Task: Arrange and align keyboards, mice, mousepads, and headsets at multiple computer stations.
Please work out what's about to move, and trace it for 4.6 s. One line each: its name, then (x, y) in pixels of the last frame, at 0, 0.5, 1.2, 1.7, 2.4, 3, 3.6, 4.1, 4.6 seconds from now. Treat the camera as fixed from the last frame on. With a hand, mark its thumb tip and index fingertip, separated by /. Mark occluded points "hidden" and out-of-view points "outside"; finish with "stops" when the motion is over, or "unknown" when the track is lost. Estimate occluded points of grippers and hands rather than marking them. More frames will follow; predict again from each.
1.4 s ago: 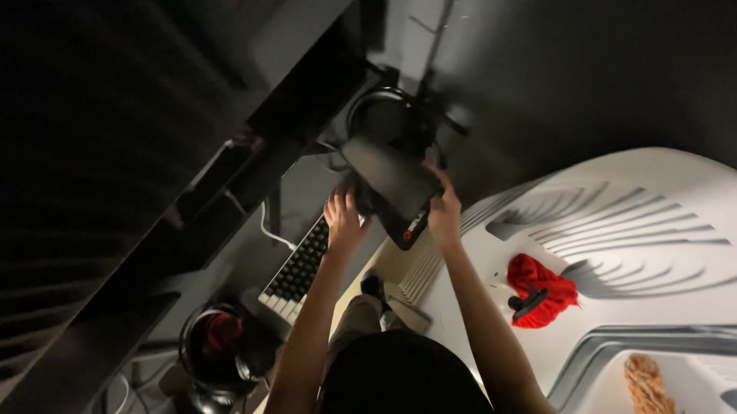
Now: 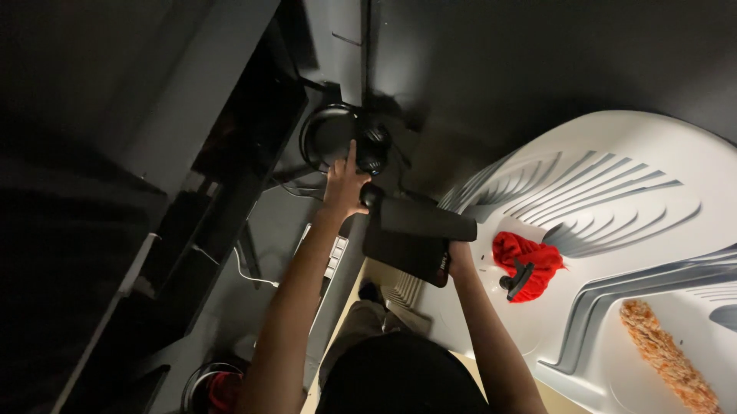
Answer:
black mousepad with red logo: (415, 236) (413, 240) (387, 227) (370, 160) (359, 155) (354, 158) stops
black over-ear headset: (344, 138) (340, 142) (332, 143) (329, 126) (333, 134) (334, 146) (332, 154) stops
left hand: (365, 211)/(367, 180) (370, 213)/(369, 177) (386, 221)/(383, 178) (380, 216)/(380, 169) (380, 217)/(378, 177) (377, 224)/(376, 182) (372, 224)/(372, 186) (369, 227)/(371, 188) (366, 231)/(368, 193)
right hand: (451, 222)/(439, 221) (445, 224)/(433, 223) (405, 189)/(403, 186) (381, 197)/(382, 178) (370, 201)/(374, 183) (370, 243)/(369, 239) (336, 208)/(334, 186) (322, 208)/(324, 180) (340, 197)/(330, 183)

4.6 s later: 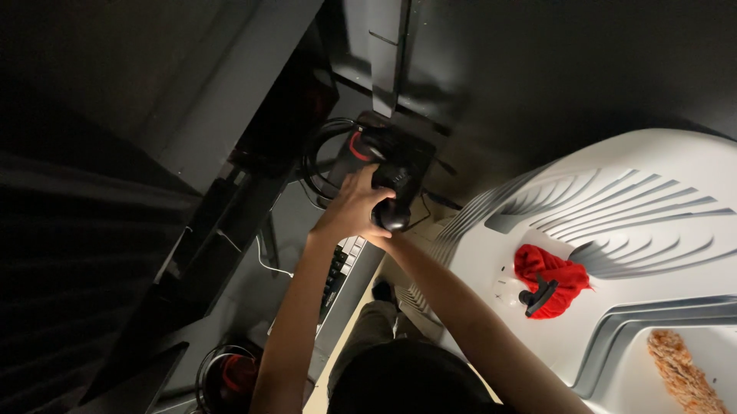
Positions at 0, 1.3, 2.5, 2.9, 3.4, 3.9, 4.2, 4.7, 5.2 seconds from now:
black mousepad with red logo: (375, 168) (377, 186) (379, 185) (378, 184) (374, 186) (368, 198) stops
black computer mouse: (391, 214) (394, 224) (390, 221) (390, 221) (390, 222) (388, 219) (382, 215) (370, 216) (368, 208)
black over-ear headset: (358, 161) (366, 176) (365, 170) (364, 169) (363, 168) (364, 164) stops
left hand: (385, 237)/(390, 199) (389, 245)/(394, 208) (385, 240)/(393, 204) (385, 240)/(392, 205) (385, 239)/(391, 204) (381, 232)/(390, 203) (381, 237)/(373, 205) (376, 250)/(370, 229) (369, 289)/(363, 269)
right hand: (361, 201)/(352, 187) (396, 229)/(402, 223) (399, 225)/(402, 228) (397, 228)/(397, 229) (401, 227)/(402, 226) (382, 232)/(392, 207) (380, 225)/(391, 205) (375, 233)/(387, 209) (375, 281)/(371, 267)

